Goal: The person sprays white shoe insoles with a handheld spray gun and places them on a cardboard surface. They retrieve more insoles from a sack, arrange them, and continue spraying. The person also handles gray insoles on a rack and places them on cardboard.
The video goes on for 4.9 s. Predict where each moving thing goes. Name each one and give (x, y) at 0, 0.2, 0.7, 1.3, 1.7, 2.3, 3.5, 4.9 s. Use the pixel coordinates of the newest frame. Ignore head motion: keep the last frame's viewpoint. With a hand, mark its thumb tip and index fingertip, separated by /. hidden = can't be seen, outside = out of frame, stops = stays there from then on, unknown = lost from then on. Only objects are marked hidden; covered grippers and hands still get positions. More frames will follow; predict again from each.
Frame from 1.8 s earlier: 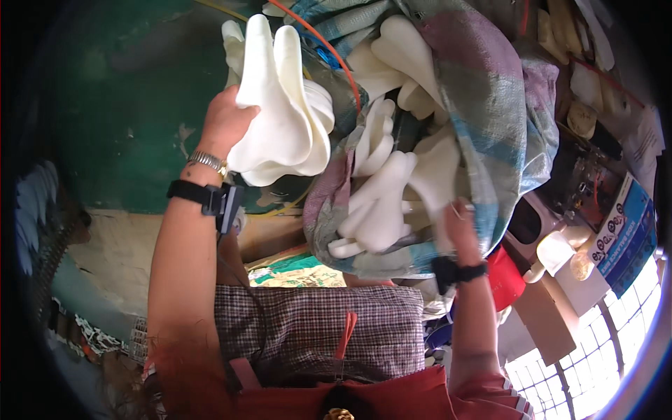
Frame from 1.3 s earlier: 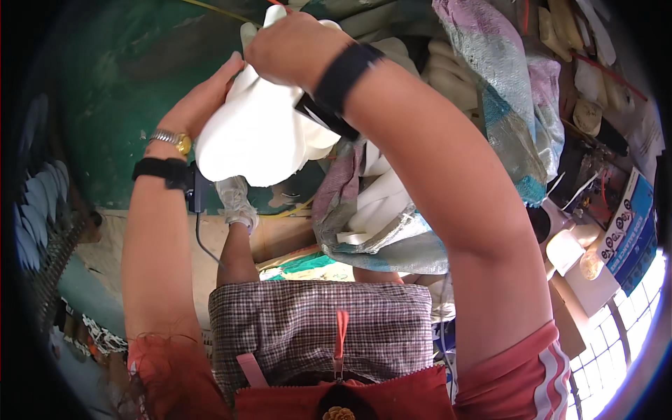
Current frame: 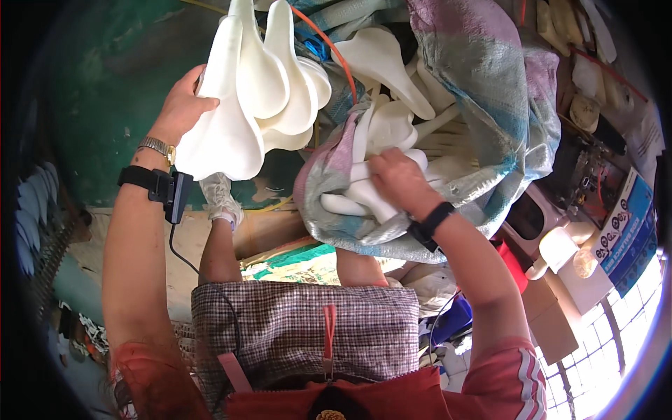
stack of white foam pads: (250, 105) (250, 104) (254, 98) (249, 105) (264, 99) (299, 106) (216, 209) hidden
striped woven sack: (452, 136) (452, 138) (451, 127) (432, 111) (450, 113) (463, 128) stops
left hand: (213, 102)/(212, 70) (215, 100)/(215, 68) (220, 101)/(218, 70) (220, 112)/(215, 81) (241, 112)/(229, 84) (281, 103)/(266, 82) (162, 170)/(168, 164) unknown
right hand: (382, 175)/(378, 164) (371, 175)/(369, 164) (556, 153)/(562, 133) (391, 69)/(367, 70) (451, 140)/(433, 130) (336, 124)/(326, 97) (224, 238)/(201, 190) unknown

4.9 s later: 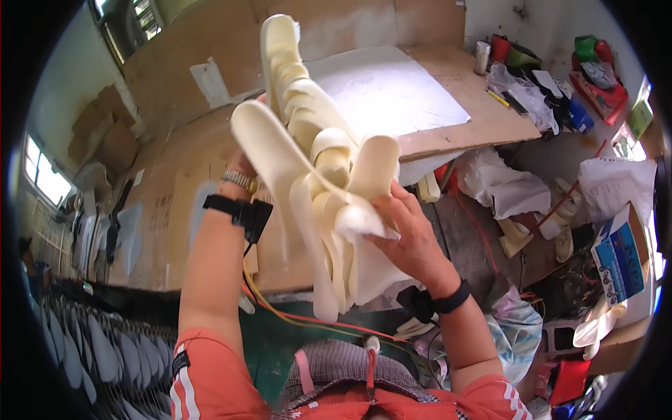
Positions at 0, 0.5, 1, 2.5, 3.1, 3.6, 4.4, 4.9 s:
stack of white foam pads: (323, 184) (339, 94) (344, 98) (332, 118) (345, 104) (368, 79) (334, 119) (322, 143)
metal spray gun: hidden hidden hidden (261, 225) (632, 256) (411, 91) (454, 83) (468, 69)
left hand: (275, 108)/(283, 96) (321, 43)/(318, 46) (327, 108)/(322, 95) (232, 237)/(237, 233) (312, 140)/(295, 121) (365, 112)/(343, 104) (318, 170)/(292, 173) (285, 139)/(283, 149)
right hand: (375, 236)/(376, 200) (351, 109)/(358, 87) (353, 98)/(362, 82) (271, 249)/(271, 237) (592, 280)/(606, 270) (404, 100)/(413, 102) (459, 95)/(458, 96) (472, 85)/(472, 82)

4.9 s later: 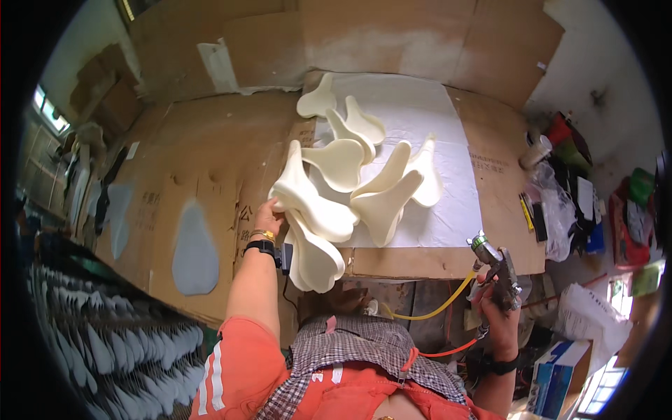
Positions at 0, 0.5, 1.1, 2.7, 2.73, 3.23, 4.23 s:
metal spray gun: (498, 271) (469, 248) (507, 217) (453, 221) (453, 224) (448, 208) (469, 171)
white saddle-shaped foam pad: hidden (402, 160) (357, 143) (225, 198) stops
white saddle-shaped foam pad: (338, 163) (338, 163) hidden (335, 153) (331, 149) (314, 152) (235, 192)
left hand: (277, 197)/(275, 199) (391, 178)/(377, 159) (332, 152)/(328, 143) (332, 178)/(328, 179) (327, 172)/(323, 172) (298, 170)/(296, 167) (334, 165)/(336, 152)
right hand: (485, 298)/(486, 296) (461, 275)/(463, 263) (502, 239)/(506, 210) (441, 250)/(452, 206) (443, 251)/(454, 208) (434, 238)/(442, 196) (457, 185)/(470, 166)

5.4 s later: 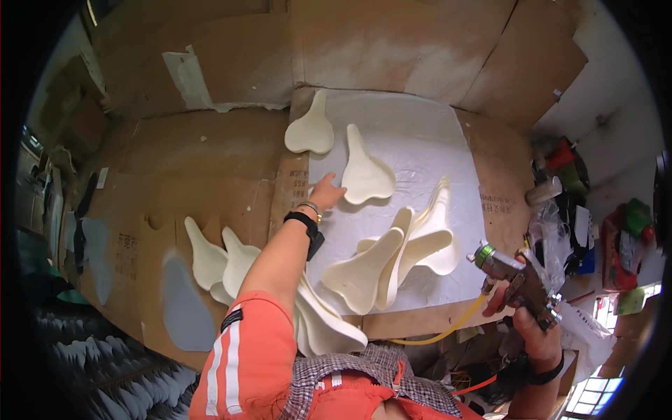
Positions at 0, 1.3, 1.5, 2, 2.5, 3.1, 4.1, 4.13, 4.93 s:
metal spray gun: (520, 281) (484, 194) (466, 218) (481, 219) (472, 227) (455, 274) (445, 405) (447, 407) (468, 419)
white saddle-shaped foam pad: (366, 171) (237, 205) (276, 163) (301, 145) (310, 139) (202, 251) stops
white saddle-shaped foam pad: (310, 129) (310, 129) (310, 129) (310, 129) (315, 108) (192, 260) hidden hidden hidden
white saddle-shaped foam pad: (332, 325) (332, 325) (332, 325) (332, 325) (332, 325) (332, 325) (324, 270) (326, 270) (312, 272)
left hand: (338, 191)/(332, 177) (219, 228)/(220, 209) (254, 184)/(258, 168) (274, 157)/(278, 148) (290, 135)/(289, 133) (184, 277)/(179, 276) (325, 296)/(301, 283) (322, 294)/(296, 285) (296, 308)/(291, 295)
right hand: (519, 314)/(517, 256) (478, 220)/(478, 177) (459, 246)/(465, 197) (479, 243)/(481, 200) (473, 248)/(473, 219) (455, 302)/(457, 259) outside/(446, 389) outside/(447, 392) outside/(471, 400)

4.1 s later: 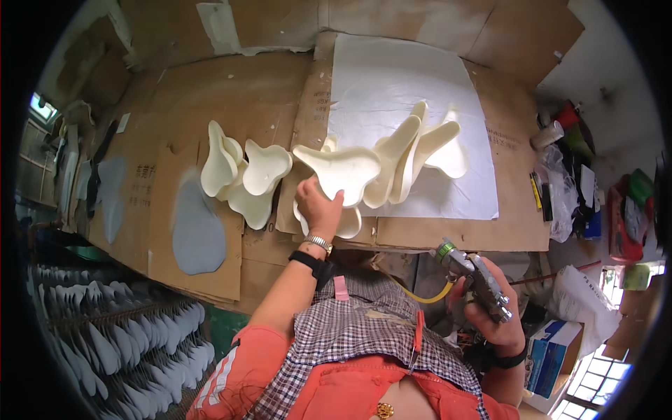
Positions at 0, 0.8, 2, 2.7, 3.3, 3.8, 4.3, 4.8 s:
metal spray gun: (476, 278) (503, 291) (489, 291) (505, 292) (499, 326) (511, 301) (526, 300) (518, 322)
white saddle-shaped foam pad: (342, 172) (329, 178) (235, 171) stops
white saddle-shaped foam pad: hidden hidden (274, 174) (282, 209) stops
white saddle-shaped foam pad: (388, 160) (388, 160) (388, 160) (388, 160) (367, 178) (339, 180) stops
white saddle-shaped foam pad: (406, 163) (406, 163) (406, 163) (406, 163) (406, 163) (406, 163) (414, 158) (403, 176)
left hand: (338, 190)/(314, 178) (312, 204)/(307, 193) (252, 206)/(247, 190) (335, 158)/(334, 141) (343, 182)/(345, 173) (353, 159)/(350, 140) (385, 163)/(386, 158) (380, 176)/(376, 175)
right hand: (464, 311)/(473, 260) (494, 324)/(501, 268) (477, 321)/(490, 264) (495, 323)/(510, 269) (487, 355)/(500, 311) (503, 330)/(512, 284) (523, 329)/(527, 287) (508, 345)/(518, 304)

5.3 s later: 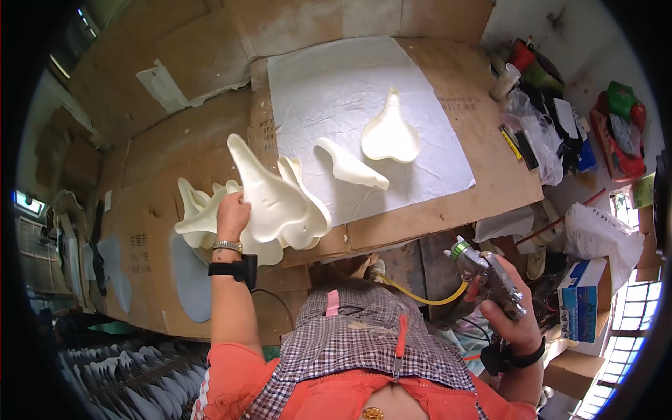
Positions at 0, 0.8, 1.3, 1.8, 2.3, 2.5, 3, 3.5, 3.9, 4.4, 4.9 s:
metal spray gun: (488, 275) (554, 210) (558, 183) (552, 167) (554, 174) (554, 185) (551, 176) (553, 157) (536, 174) (525, 184) (540, 170)
white saddle-shaped foam pad: (352, 166) (372, 177) (372, 143) (372, 143) (372, 143) (372, 143) (372, 143) (366, 165) (403, 134) (373, 163) (377, 149)
white saddle-shaped foam pad: (390, 133) (390, 133) (423, 116) (499, 113) stops
white saddle-shaped foam pad: hidden hidden hidden (383, 135) (387, 134) (395, 129) (447, 149) stops
left hand: (248, 203)/(243, 199) (350, 155)/(339, 144) (377, 147)/(373, 141) (358, 150)/(349, 145) (363, 148)/(357, 143) (368, 143)/(364, 137) (402, 159)/(391, 152) (337, 171)/(310, 173) (346, 153)/(341, 149) (355, 204)/(337, 194) (341, 195)/(340, 185)
right hand: (481, 309)/(487, 256) (552, 224)/(552, 194) (561, 196)/(553, 170) (552, 178)/(543, 156) (558, 188)/(546, 166) (560, 197)/(546, 175) (556, 188)/(544, 168) (556, 167)/(548, 152) (540, 188)/(528, 163) (533, 207)/(515, 174) (541, 185)/(533, 159)

